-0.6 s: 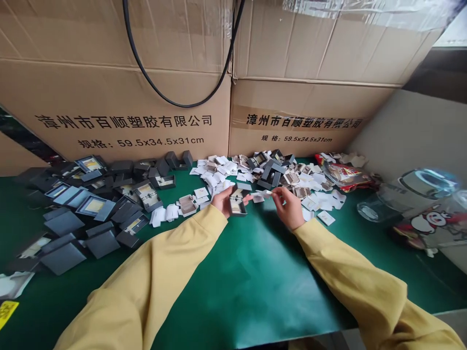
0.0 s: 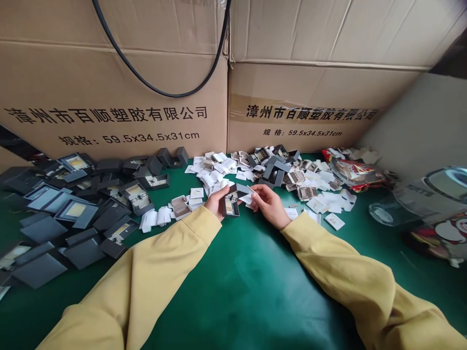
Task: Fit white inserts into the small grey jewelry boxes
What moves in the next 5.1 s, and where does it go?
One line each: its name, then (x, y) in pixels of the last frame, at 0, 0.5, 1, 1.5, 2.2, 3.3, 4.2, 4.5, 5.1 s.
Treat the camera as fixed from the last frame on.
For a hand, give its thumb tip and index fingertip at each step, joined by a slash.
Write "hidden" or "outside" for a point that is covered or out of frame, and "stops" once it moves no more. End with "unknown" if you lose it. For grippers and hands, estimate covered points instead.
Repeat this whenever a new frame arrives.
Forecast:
small grey hinged jewelry box: (231, 203) (241, 202) (244, 206) (240, 201) (240, 201) (244, 206) (238, 196) (242, 200) (247, 206)
white pad insert: (247, 197) (247, 203) (245, 208) (239, 200) (239, 201) hidden (256, 196) (254, 194) (248, 207)
left hand: (229, 185)/(237, 185) (232, 187)/(241, 190) (237, 190)/(245, 191) (233, 186)/(245, 188) (233, 189)/(243, 188) (243, 197)/(246, 191) (233, 189)/(236, 186) (239, 193)/(240, 186) (245, 200)/(245, 190)
right hand: (253, 195)/(251, 190) (254, 203)/(252, 201) (250, 208)/(243, 208) (250, 210)/(243, 205) (240, 219)/(238, 209) (245, 208)/(244, 203) (256, 197)/(258, 198) (261, 198)/(259, 195) (255, 203)/(251, 200)

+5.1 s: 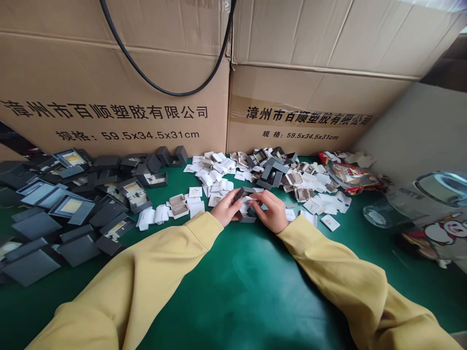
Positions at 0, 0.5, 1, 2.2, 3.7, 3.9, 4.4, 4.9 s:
small grey hinged jewelry box: (245, 206) (247, 207) (232, 201) (223, 195) (227, 199) (229, 200) (227, 203) (229, 208)
white pad insert: (246, 207) (247, 212) (234, 204) (222, 196) (227, 202) (229, 204) (226, 207) (228, 211)
left hand: (243, 200)/(244, 190) (248, 204)/(247, 196) (237, 192)/(239, 190) (225, 186)/(235, 186) (226, 185)/(235, 182) (228, 188)/(236, 183) (230, 192)/(236, 186) (234, 196)/(241, 192)
right hand: (253, 203)/(249, 200) (253, 203)/(247, 198) (251, 204)/(250, 191) (227, 169)/(224, 162) (244, 197)/(243, 184) (247, 194)/(245, 182) (249, 198)/(246, 183) (247, 206)/(246, 189)

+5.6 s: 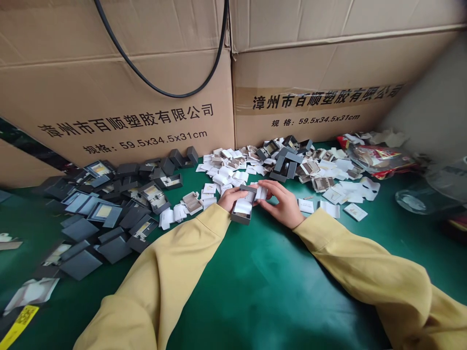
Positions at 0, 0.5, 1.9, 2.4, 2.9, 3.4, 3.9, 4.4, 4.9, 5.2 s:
small grey hinged jewelry box: (244, 205) (243, 203) (249, 195) (254, 196) (254, 195) (256, 201) stops
white pad insert: (243, 207) (242, 205) (247, 197) (253, 199) (258, 201) (258, 206) stops
left hand: (248, 193)/(255, 187) (247, 191)/(253, 187) (244, 184)/(247, 177) (256, 195)/(251, 183) (256, 195)/(250, 184) (253, 195)/(252, 187) stops

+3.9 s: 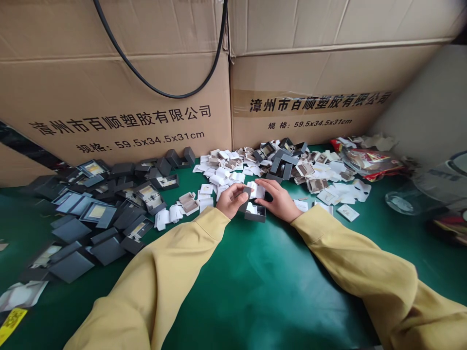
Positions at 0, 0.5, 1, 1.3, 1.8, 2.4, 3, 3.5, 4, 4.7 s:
small grey hinged jewelry box: (253, 205) (252, 205) (253, 205) (253, 205) (254, 206) (253, 206) (251, 196) (249, 193) stops
white pad insert: (255, 209) (254, 208) (254, 209) (255, 209) (255, 210) (255, 210) (253, 199) hidden hidden hidden
left hand: (249, 193)/(249, 190) (247, 191)/(248, 189) (248, 193)/(250, 190) (249, 194)/(251, 189) (249, 194)/(251, 190) (248, 194)/(252, 190) (249, 191)/(245, 181) stops
right hand: (257, 199)/(255, 181) (257, 198)/(256, 181) (259, 198)/(255, 183) (259, 199)/(254, 181) (259, 197)/(254, 182) (260, 198)/(254, 184) (261, 192)/(262, 178) (257, 198)/(256, 182) (256, 203)/(253, 185) (256, 205)/(256, 192)

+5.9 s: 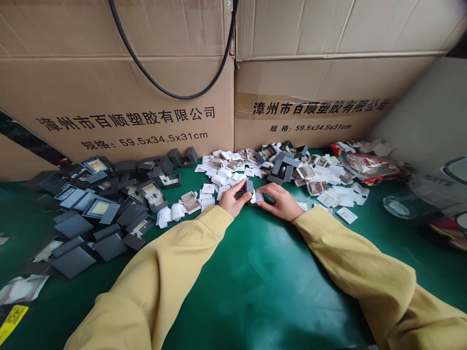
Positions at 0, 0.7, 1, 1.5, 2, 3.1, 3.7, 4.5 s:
small grey hinged jewelry box: (250, 191) (250, 191) (251, 192) (252, 193) (253, 194) (253, 194) (252, 194) (257, 198)
right hand: (260, 204)/(256, 196) (260, 204)/(255, 201) (259, 202)/(257, 189) (257, 202)/(255, 193) (259, 204)/(255, 201) (257, 206)/(254, 206) (259, 208)/(254, 207) (263, 201)/(259, 197)

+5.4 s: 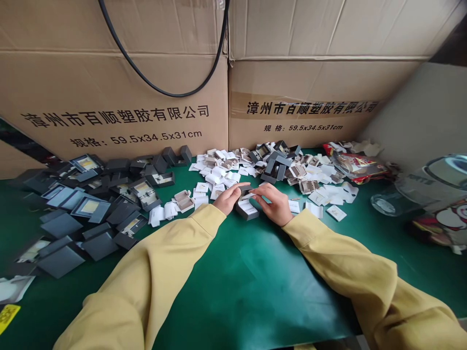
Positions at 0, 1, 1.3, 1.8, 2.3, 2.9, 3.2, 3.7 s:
left hand: (241, 188)/(249, 184) (244, 189)/(251, 185) (251, 203)/(252, 186) (246, 199)/(248, 186) stops

